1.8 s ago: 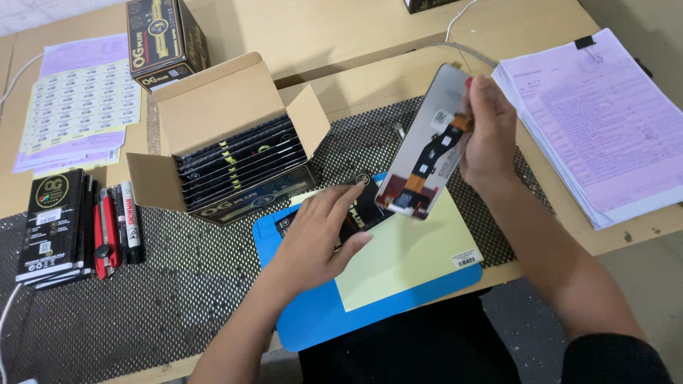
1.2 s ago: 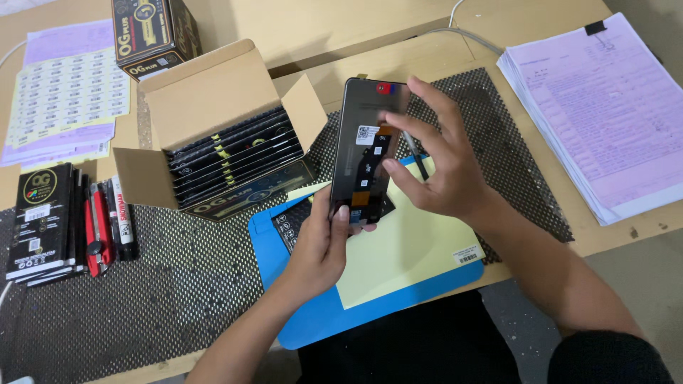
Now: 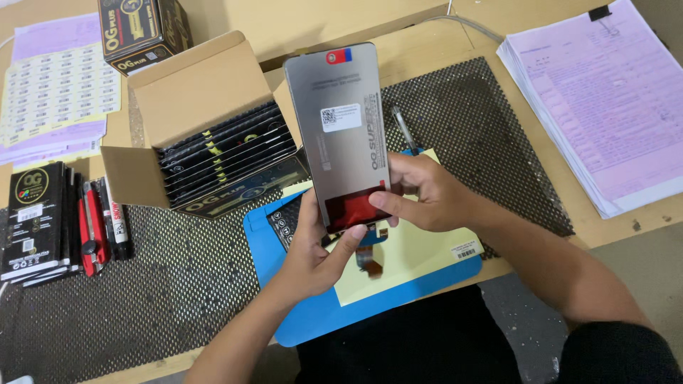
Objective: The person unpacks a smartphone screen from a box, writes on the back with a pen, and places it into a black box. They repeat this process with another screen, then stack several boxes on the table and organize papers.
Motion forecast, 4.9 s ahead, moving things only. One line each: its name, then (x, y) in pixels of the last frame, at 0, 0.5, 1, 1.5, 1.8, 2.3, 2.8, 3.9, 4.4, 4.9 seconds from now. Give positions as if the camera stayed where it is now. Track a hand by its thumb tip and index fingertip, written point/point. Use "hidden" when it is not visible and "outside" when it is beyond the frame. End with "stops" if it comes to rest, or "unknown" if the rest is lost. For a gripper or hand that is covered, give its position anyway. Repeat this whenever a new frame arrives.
smartphone screen with flex cable: (339, 137) (361, 118) (362, 116) (361, 118) (401, 87) (428, 56) (400, 73) (360, 174) (357, 180) (309, 151)
left hand: (361, 230)/(342, 179) (359, 226)/(373, 222) (345, 222)/(352, 252) (363, 222)/(360, 202) (366, 219)/(376, 206) (376, 231)/(363, 202) (377, 244)/(382, 238) (364, 239)/(377, 254) (341, 212)/(351, 205) (274, 185)/(275, 176)
right hand: (370, 198)/(356, 188) (386, 190)/(375, 183) (381, 184)/(372, 178) (369, 186)/(363, 180) (401, 138)/(393, 137) (427, 94)/(420, 94) (403, 121)/(401, 124) (383, 203)/(384, 226) (371, 199)/(366, 209) (399, 127)/(390, 122)

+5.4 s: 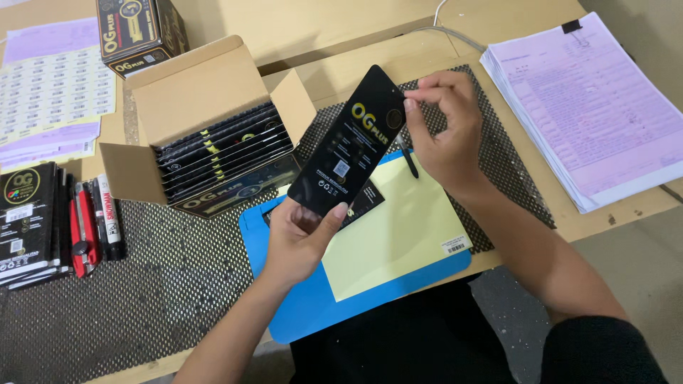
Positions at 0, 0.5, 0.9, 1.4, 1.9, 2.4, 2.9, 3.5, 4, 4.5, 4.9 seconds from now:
smartphone screen with flex cable: (350, 143) (304, 115) (230, 96) (347, 134) (326, 121) (298, 105) (327, 121) (352, 175) (369, 183) (360, 164) (334, 151)
clear OG Plus protective film: (350, 143) (319, 178) (230, 96) (347, 134) (344, 160) (349, 198) (344, 220) (365, 160) (363, 168) (370, 161) (357, 152)
left hand: (340, 213)/(336, 188) (309, 181)/(284, 155) (250, 173)/(214, 148) (327, 206)/(301, 154) (306, 198)/(282, 163) (291, 203)/(258, 170) (301, 213)/(252, 148) (329, 208)/(329, 164) (300, 179)/(327, 177) (300, 181)/(324, 167) (288, 182)/(307, 168)
right hand: (411, 95)/(408, 92) (359, 205)/(359, 204) (449, 108)/(438, 106) (418, 103)/(412, 93) (391, 179)/(395, 176) (435, 163)/(437, 161) (418, 182)/(421, 182) (428, 109)/(434, 119) (432, 115)/(433, 124) (439, 113)/(440, 121) (433, 115)/(430, 117)

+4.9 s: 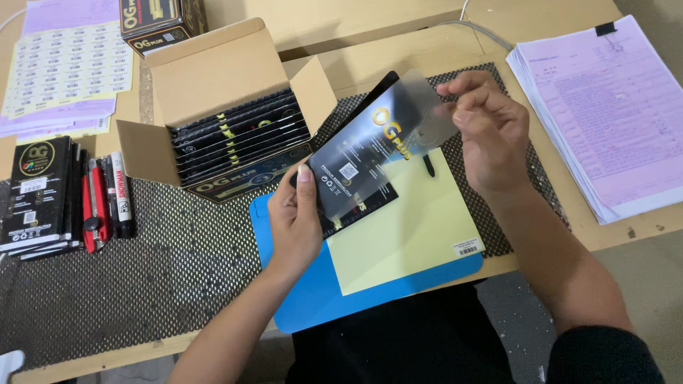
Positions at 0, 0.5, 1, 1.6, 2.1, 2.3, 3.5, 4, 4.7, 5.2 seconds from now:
smartphone screen with flex cable: (352, 144) (359, 131) (355, 126) (368, 136) (373, 170) (374, 170) (394, 146) (380, 163) (377, 164) (374, 167)
clear OG Plus protective film: (376, 147) (359, 131) (355, 126) (368, 136) (373, 170) (374, 170) (394, 146) (380, 163) (377, 164) (374, 167)
left hand: (303, 173)/(322, 160) (297, 175)/(307, 139) (311, 180)/(318, 139) (310, 182)/(321, 152) (370, 196)/(372, 183) (360, 193)/(371, 189) (350, 199)/(377, 211) (374, 203)/(378, 213) (368, 203)/(362, 196) (328, 185)/(353, 197)
right hand: (458, 113)/(454, 115) (380, 194)/(357, 162) (379, 182)/(360, 129) (412, 121)/(396, 94) (388, 165)/(381, 158) (390, 164)/(383, 156) (415, 125)/(404, 123) (395, 148)/(389, 145) (388, 151)/(385, 148) (390, 153)/(387, 148)

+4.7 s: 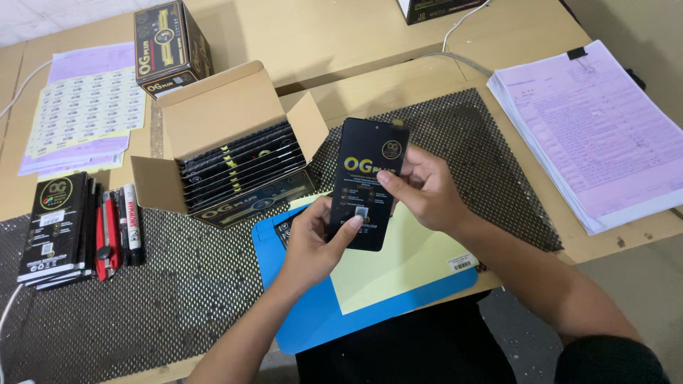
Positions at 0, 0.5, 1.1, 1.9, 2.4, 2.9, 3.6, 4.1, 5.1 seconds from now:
smartphone screen with flex cable: (368, 183) (367, 186) (351, 183) (340, 192) (356, 198) (360, 198) (363, 200) (357, 198) (329, 213)
small white barcode sticker: (461, 263) (461, 263) (461, 263) (456, 262) (458, 263) (461, 264) (453, 225) (358, 206) (334, 211)
yellow sticker backing sheet: (397, 251) (397, 251) (397, 251) (397, 251) (397, 251) (397, 251) (402, 250) (380, 279) (380, 279)
left hand: (361, 219)/(356, 214) (324, 205)/(348, 216) (336, 230)/(339, 183) (351, 225)/(338, 199) (362, 222)/(357, 201) (364, 223)/(358, 199) (360, 222)/(357, 194) (359, 228)/(355, 204) (309, 203)/(327, 198)
right hand: (377, 171)/(374, 168) (379, 173)/(377, 168) (429, 170)/(387, 160) (459, 267)/(454, 261) (454, 272)/(456, 266) (464, 264)/(463, 270) (455, 221)/(453, 226) (363, 206)/(362, 181) (400, 171)/(427, 167)

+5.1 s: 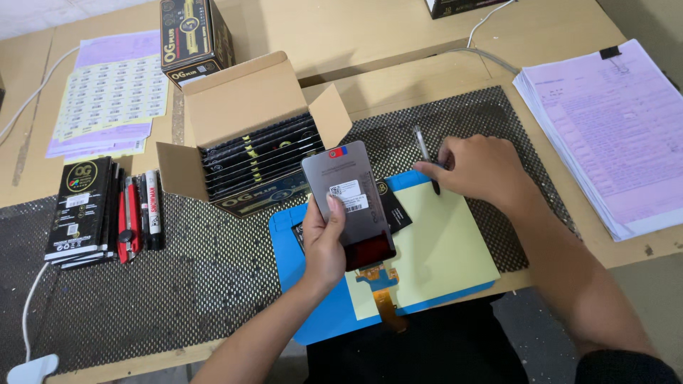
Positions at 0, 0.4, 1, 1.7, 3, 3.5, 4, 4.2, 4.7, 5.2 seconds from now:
smartphone screen with flex cable: (349, 206) (349, 205) (373, 197) (369, 205) (366, 203) (365, 202) (360, 209) (378, 221) (452, 170) (437, 121)
black OG Plus padded sleeve: (391, 213) (391, 213) (391, 213) (391, 213) (391, 213) (391, 213) (391, 213) (391, 213) (351, 219) (346, 210)
black and clear pen: (427, 160) (421, 126) (456, 202) (449, 206) (445, 209) (452, 196) (425, 182) (425, 188) (426, 207) (426, 207)
small white barcode sticker: (355, 204) (357, 204) (373, 198) (373, 205) (367, 204) (367, 201) (369, 205) (383, 218) (456, 164) (446, 123)
left hand: (330, 195)/(347, 190) (334, 201)/(322, 169) (379, 222)/(347, 175) (386, 231)/(345, 188) (381, 229)/(338, 185) (385, 224)/(347, 176) (359, 200)/(357, 186) (371, 210)/(378, 197) (394, 242)/(370, 192) (387, 217)/(348, 170)
right hand: (421, 167)/(448, 163) (427, 159)/(426, 152) (390, 197)/(411, 199) (391, 188)/(414, 204) (393, 186)/(413, 205) (398, 179)/(421, 199) (418, 162)/(418, 136) (408, 191)/(393, 137) (470, 131)/(463, 96) (491, 110)/(508, 78)

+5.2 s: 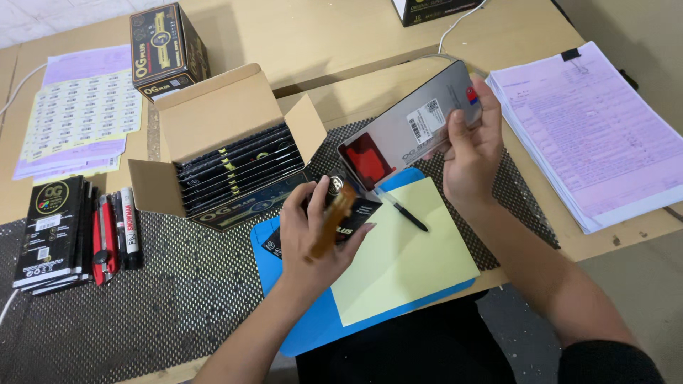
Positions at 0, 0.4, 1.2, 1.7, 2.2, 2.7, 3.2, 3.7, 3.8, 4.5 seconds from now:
smartphone screen with flex cable: (411, 126) (433, 121) (396, 143) (413, 132) (415, 132) (409, 135) (385, 153) hidden hidden hidden
black OG Plus padded sleeve: (326, 219) (321, 222) (316, 219) (316, 220) (315, 220) (316, 220) (315, 219) (318, 210) (321, 204) (212, 226)
small white barcode sticker: (418, 128) (442, 118) (394, 142) (420, 132) (420, 135) (415, 136) (376, 152) hidden hidden hidden
open cardboard box of black sleeves: (239, 164) (239, 164) (239, 164) (239, 164) (239, 164) (239, 164) (239, 164) (239, 164) (239, 164) (253, 159)
left hand: (367, 223)/(325, 178) (368, 224)/(329, 179) (365, 218)/(331, 180) (370, 221)/(331, 181) (367, 221)/(331, 183) (358, 221)/(332, 186) (367, 223)/(330, 178) (370, 232)/(321, 166) (349, 222)/(302, 162) (237, 244)/(189, 204)
right hand: (461, 114)/(475, 83) (481, 104)/(502, 74) (432, 130)/(446, 95) (457, 113)/(474, 80) (458, 114)/(478, 81) (455, 115)/(471, 84) (420, 140)/(427, 113) (360, 211)/(353, 176) (364, 209)/(356, 175) (274, 182)/(285, 173)

